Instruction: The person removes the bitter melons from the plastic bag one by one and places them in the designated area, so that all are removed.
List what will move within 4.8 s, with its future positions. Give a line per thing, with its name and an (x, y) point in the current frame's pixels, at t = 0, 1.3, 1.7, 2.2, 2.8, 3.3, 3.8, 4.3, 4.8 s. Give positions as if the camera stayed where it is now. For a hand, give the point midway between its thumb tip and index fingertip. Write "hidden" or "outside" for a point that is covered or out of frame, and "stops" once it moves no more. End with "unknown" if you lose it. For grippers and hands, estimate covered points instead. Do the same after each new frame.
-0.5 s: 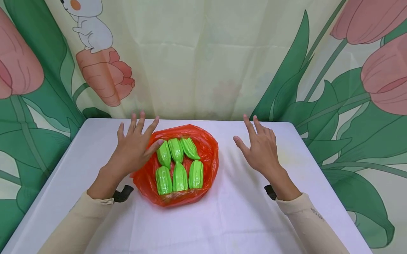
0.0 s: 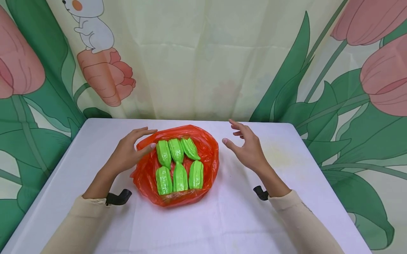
green bitter melon: (189, 148) (189, 148) (189, 148) (190, 148) (190, 148) (190, 147) (188, 143) (188, 140) (191, 136)
right hand: (228, 130) (190, 139) (187, 142) (187, 145) (188, 146) (190, 147) (189, 146) (190, 143) (194, 138)

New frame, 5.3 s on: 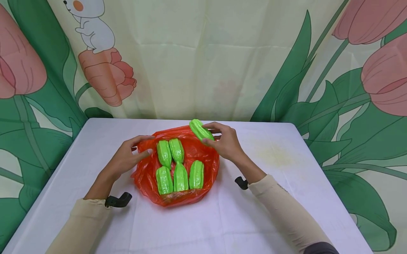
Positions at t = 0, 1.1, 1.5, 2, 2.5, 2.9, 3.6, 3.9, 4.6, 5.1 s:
green bitter melon: (202, 132) (226, 130) (230, 131) (232, 134) (229, 140) (227, 141) (232, 142) stops
right hand: (204, 133) (230, 132) (233, 133) (235, 136) (232, 141) (232, 142) (223, 131) (214, 129) (198, 130) (187, 134)

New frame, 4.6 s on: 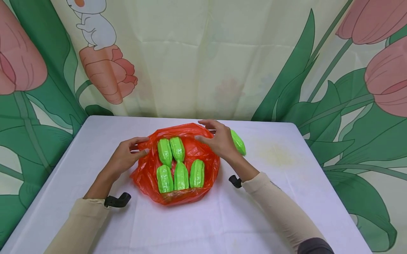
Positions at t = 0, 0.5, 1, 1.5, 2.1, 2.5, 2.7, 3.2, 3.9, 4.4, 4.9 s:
green bitter melon: (177, 149) (177, 149) (177, 149) (177, 149) (177, 149) (177, 148) (178, 148) (179, 148) (181, 145) (185, 141) (191, 137)
right hand: (199, 129) (188, 133) (181, 139) (176, 142) (175, 146) (175, 147) (175, 147) (178, 145) (181, 144) (184, 140) (191, 136)

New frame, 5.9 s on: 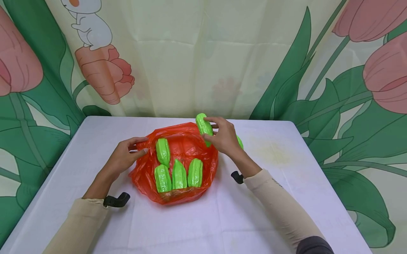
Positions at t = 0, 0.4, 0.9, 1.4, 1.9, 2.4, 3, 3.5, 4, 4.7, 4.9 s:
green bitter melon: (205, 128) (214, 126) (227, 124) (238, 126) (244, 130) (245, 134) (243, 140) stops
right hand: (206, 127) (216, 124) (228, 122) (240, 124) (247, 128) (248, 132) (246, 137) (246, 137) (242, 129) (215, 122) (208, 122)

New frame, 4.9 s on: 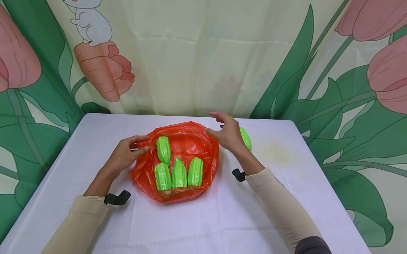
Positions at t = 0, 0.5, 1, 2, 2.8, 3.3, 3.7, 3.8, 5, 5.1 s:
green bitter melon: (163, 149) (163, 149) (163, 149) (163, 149) (163, 149) (165, 147) (165, 143) (165, 142) (179, 133) (181, 132)
right hand: (209, 121) (190, 125) (174, 131) (163, 141) (162, 147) (164, 146) (165, 143) (165, 142) (179, 132) (182, 131)

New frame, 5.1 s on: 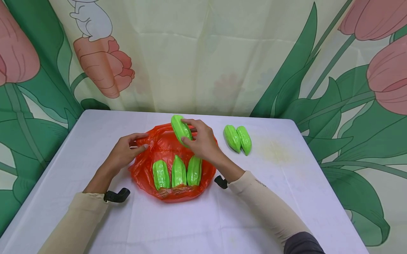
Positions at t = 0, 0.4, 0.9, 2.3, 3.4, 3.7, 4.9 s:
green bitter melon: (182, 130) (194, 128) (209, 125) (252, 129) (257, 139) stops
right hand: (183, 129) (195, 127) (211, 124) (256, 127) (261, 136) (260, 138) (249, 131)

